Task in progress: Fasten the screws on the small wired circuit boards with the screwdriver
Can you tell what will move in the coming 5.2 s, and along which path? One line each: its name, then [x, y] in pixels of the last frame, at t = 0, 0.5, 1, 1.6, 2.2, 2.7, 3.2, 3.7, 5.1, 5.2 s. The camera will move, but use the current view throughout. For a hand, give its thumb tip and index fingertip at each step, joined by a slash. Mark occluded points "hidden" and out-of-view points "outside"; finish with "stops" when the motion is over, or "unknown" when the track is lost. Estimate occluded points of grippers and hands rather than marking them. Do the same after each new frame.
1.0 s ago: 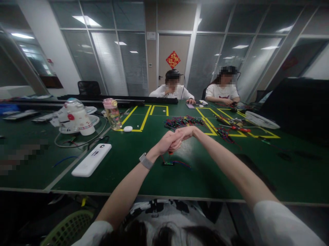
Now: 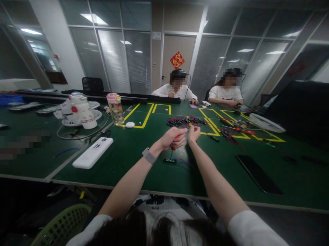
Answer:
orange and black screwdriver: [175, 142] [178, 140] [183, 142] [181, 140] [180, 138] [180, 137] [177, 136] [174, 137] stops
left hand: [189, 130]/[173, 140] [187, 133]/[180, 142] [191, 136]/[191, 142] [188, 131]/[187, 137] [185, 128]/[185, 134] [183, 127]/[184, 133] [181, 128]/[184, 131] [183, 134]/[181, 132] [179, 131]/[184, 129] [178, 130]/[185, 128]
right hand: [193, 126]/[193, 128] [192, 127]/[193, 128] [194, 127]/[194, 130] [200, 130]/[199, 129] [202, 131]/[201, 129] [187, 128]/[187, 129] [174, 160]/[169, 154] [171, 163]/[168, 161] [169, 160]/[167, 156] [170, 153]/[169, 149]

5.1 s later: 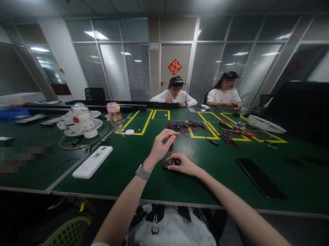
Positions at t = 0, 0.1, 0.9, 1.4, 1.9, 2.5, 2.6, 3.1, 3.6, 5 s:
left hand: [175, 137]/[179, 135] [174, 136]/[181, 134] [177, 139]/[184, 139] [180, 143]/[178, 143] [177, 142]/[177, 141] [175, 140]/[177, 139] [175, 141]/[176, 140] [169, 136]/[175, 136] [170, 138]/[176, 135] [177, 142]/[180, 136]
right hand: [168, 167]/[166, 162] [168, 159]/[167, 155] [169, 153]/[173, 149] [166, 153]/[169, 146] [169, 155]/[168, 147] [170, 154]/[168, 149] [168, 161]/[167, 155] [173, 170]/[169, 167] [173, 170]/[170, 168] unknown

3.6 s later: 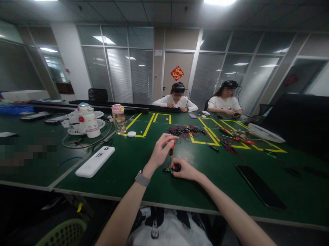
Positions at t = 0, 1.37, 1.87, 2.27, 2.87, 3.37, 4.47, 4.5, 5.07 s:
left hand: [174, 141]/[179, 139] [180, 146]/[183, 140] [178, 145]/[179, 140] [173, 141]/[181, 138] [178, 146]/[180, 142] [177, 144]/[181, 140] stops

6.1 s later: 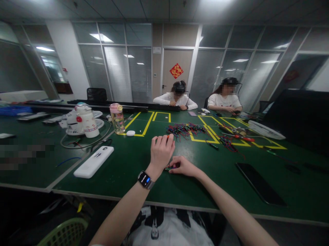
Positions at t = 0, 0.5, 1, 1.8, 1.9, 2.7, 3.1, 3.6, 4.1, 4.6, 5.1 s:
left hand: [173, 142]/[173, 135] [172, 142]/[172, 135] [170, 140]/[176, 137] [175, 142]/[179, 137] stops

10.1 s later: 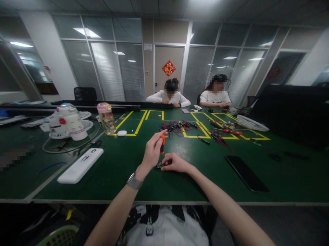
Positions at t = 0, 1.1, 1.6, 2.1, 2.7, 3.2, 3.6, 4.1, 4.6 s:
left hand: [162, 138]/[167, 131] [166, 140]/[169, 134] [167, 140]/[169, 134] [163, 138]/[167, 132] [166, 140]/[167, 138] [167, 141]/[168, 137] [166, 139]/[170, 134] [164, 138]/[170, 135] [169, 142]/[172, 137]
right hand: [161, 171]/[159, 167] [193, 177]/[179, 170] unknown

